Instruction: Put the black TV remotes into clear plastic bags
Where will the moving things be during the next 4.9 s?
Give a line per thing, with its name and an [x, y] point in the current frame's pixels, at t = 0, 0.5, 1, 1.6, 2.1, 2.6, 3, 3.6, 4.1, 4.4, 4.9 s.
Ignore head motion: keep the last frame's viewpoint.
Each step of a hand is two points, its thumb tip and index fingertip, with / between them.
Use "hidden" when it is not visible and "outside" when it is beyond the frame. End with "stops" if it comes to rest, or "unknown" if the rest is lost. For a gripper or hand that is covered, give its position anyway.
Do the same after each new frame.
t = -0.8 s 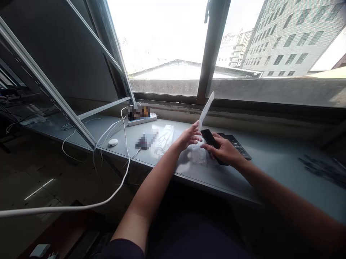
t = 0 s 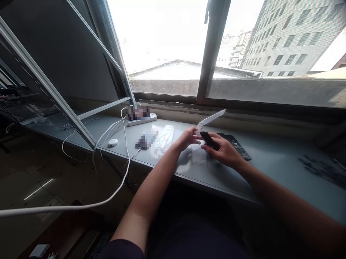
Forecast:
black TV remote: [213, 145] [211, 148] [218, 143] [219, 144] [219, 145] [217, 149] [216, 149] [217, 148] [218, 139] [219, 138] [217, 137]
clear plastic bag: [208, 120] [193, 128] [196, 132] [200, 131] [196, 131] [194, 131] [191, 130] [168, 140] [165, 140] stops
left hand: [199, 129]/[203, 130] [198, 128]/[201, 129] [196, 123]/[203, 123] [198, 131]/[193, 121] [200, 129]/[200, 118] [196, 122]/[201, 120] [194, 125]/[191, 122] [171, 128]/[170, 124] [214, 123]/[214, 123] [201, 122]/[206, 125] [204, 127]/[206, 133]
right hand: [202, 147]/[198, 140] [200, 151]/[197, 147] [207, 137]/[204, 135] [212, 135]/[203, 135] [209, 137]/[203, 139] [208, 142]/[199, 144] [205, 142]/[198, 142] [213, 131]/[202, 141] [219, 129]/[208, 135] [217, 131]/[209, 135] [219, 130]/[211, 130]

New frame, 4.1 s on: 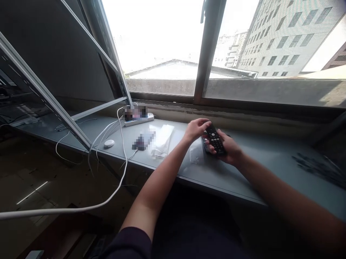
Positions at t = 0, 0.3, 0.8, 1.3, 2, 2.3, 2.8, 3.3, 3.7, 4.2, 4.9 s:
black TV remote: [215, 139] [216, 137] [213, 136] [213, 136] [213, 136] [214, 134] [214, 134] [212, 137] [215, 133] [213, 132] [212, 133]
left hand: [210, 123]/[211, 123] [198, 122]/[203, 125] [201, 127]/[203, 132] [201, 128]/[202, 133] stops
right hand: [216, 129]/[205, 134] [214, 130]/[206, 134] [216, 129]/[208, 130] [216, 129]/[209, 129] [216, 130]/[209, 130] [215, 130]/[208, 129] [216, 130]/[209, 129] [215, 130]/[208, 130] [215, 130]/[210, 128] [212, 135]/[213, 128] [209, 137]/[209, 131]

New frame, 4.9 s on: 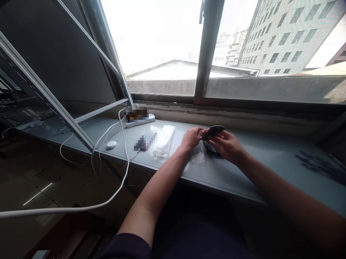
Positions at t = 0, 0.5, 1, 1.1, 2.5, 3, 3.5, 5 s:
black TV remote: [212, 132] [216, 130] [220, 129] [216, 133] [201, 143] stops
clear plastic bag: [198, 154] [198, 154] [193, 151] [192, 151] [187, 149] [184, 147] [178, 149] [178, 149]
left hand: [201, 130]/[204, 132] [202, 131]/[204, 132] [200, 136]/[200, 134] [197, 136]/[198, 133] [191, 135]/[189, 130] [185, 133]/[187, 124] [159, 116]/[156, 112] [137, 120]/[129, 110]
right hand: [210, 137]/[210, 131] [216, 128]/[213, 130] [217, 127]/[218, 126] [212, 131]/[215, 124] [198, 148]/[194, 146] stops

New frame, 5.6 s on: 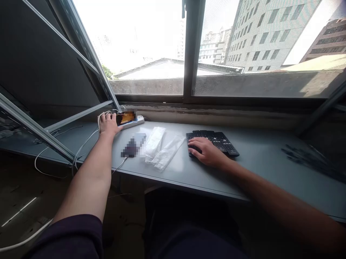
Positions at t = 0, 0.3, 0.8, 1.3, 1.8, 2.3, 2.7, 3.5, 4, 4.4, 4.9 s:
left hand: [126, 125]/[115, 114] [126, 125]/[116, 114] [125, 127]/[116, 118] [126, 126]/[115, 115] [122, 125]/[116, 115] [126, 125]/[116, 115] [124, 124]/[116, 115] [123, 124]/[116, 115] [122, 123]/[116, 114] [129, 124]/[120, 119] [173, 142]/[167, 138]

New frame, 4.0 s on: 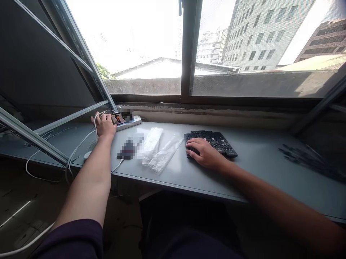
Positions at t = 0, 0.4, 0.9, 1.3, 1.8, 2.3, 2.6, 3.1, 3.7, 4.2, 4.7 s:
clear plastic bag: [165, 154] [165, 154] [165, 154] [168, 131] [192, 116] [187, 129] [187, 128] [183, 127] [184, 126] stops
left hand: [119, 124]/[112, 114] [126, 125]/[116, 120] [171, 144]/[165, 139] [174, 136]/[172, 126] [191, 111]/[188, 111] [190, 116]/[196, 123] [187, 122]/[188, 122] [184, 121]/[184, 122] [187, 121]/[190, 123] stops
right hand: [187, 151]/[184, 149] [187, 151]/[184, 149] [186, 151]/[184, 149] [188, 149]/[185, 141] [200, 131]/[202, 126] [203, 134]/[194, 130] [201, 134]/[195, 125] [198, 136]/[191, 129] [194, 140]/[188, 134] [195, 141]/[189, 131] [193, 142]/[188, 130]

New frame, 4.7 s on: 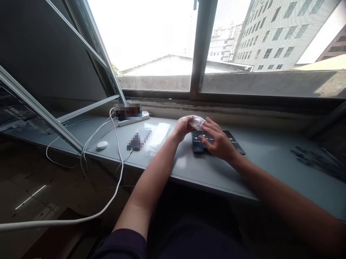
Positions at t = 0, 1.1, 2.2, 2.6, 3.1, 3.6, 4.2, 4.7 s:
black TV remote: [197, 142] [197, 142] [197, 142] [195, 141] [192, 144] [203, 131] [211, 127] [208, 131]
clear plastic bag: [195, 122] [192, 122] [182, 119] [180, 119] [180, 119] [174, 118] [177, 117] [177, 118]
left hand: [195, 116]/[196, 118] [187, 115]/[191, 116] [183, 115]/[187, 113] [183, 114]/[184, 114] [184, 113]/[185, 113] [176, 111]/[176, 108] [180, 112]/[179, 108] [181, 111]/[181, 108]
right hand: [200, 138]/[196, 125] [200, 141]/[194, 129] [203, 136]/[199, 128] [195, 146]/[192, 139] [192, 151]/[189, 146] [204, 131]/[204, 120] [218, 123]/[210, 127] [210, 128]/[207, 129]

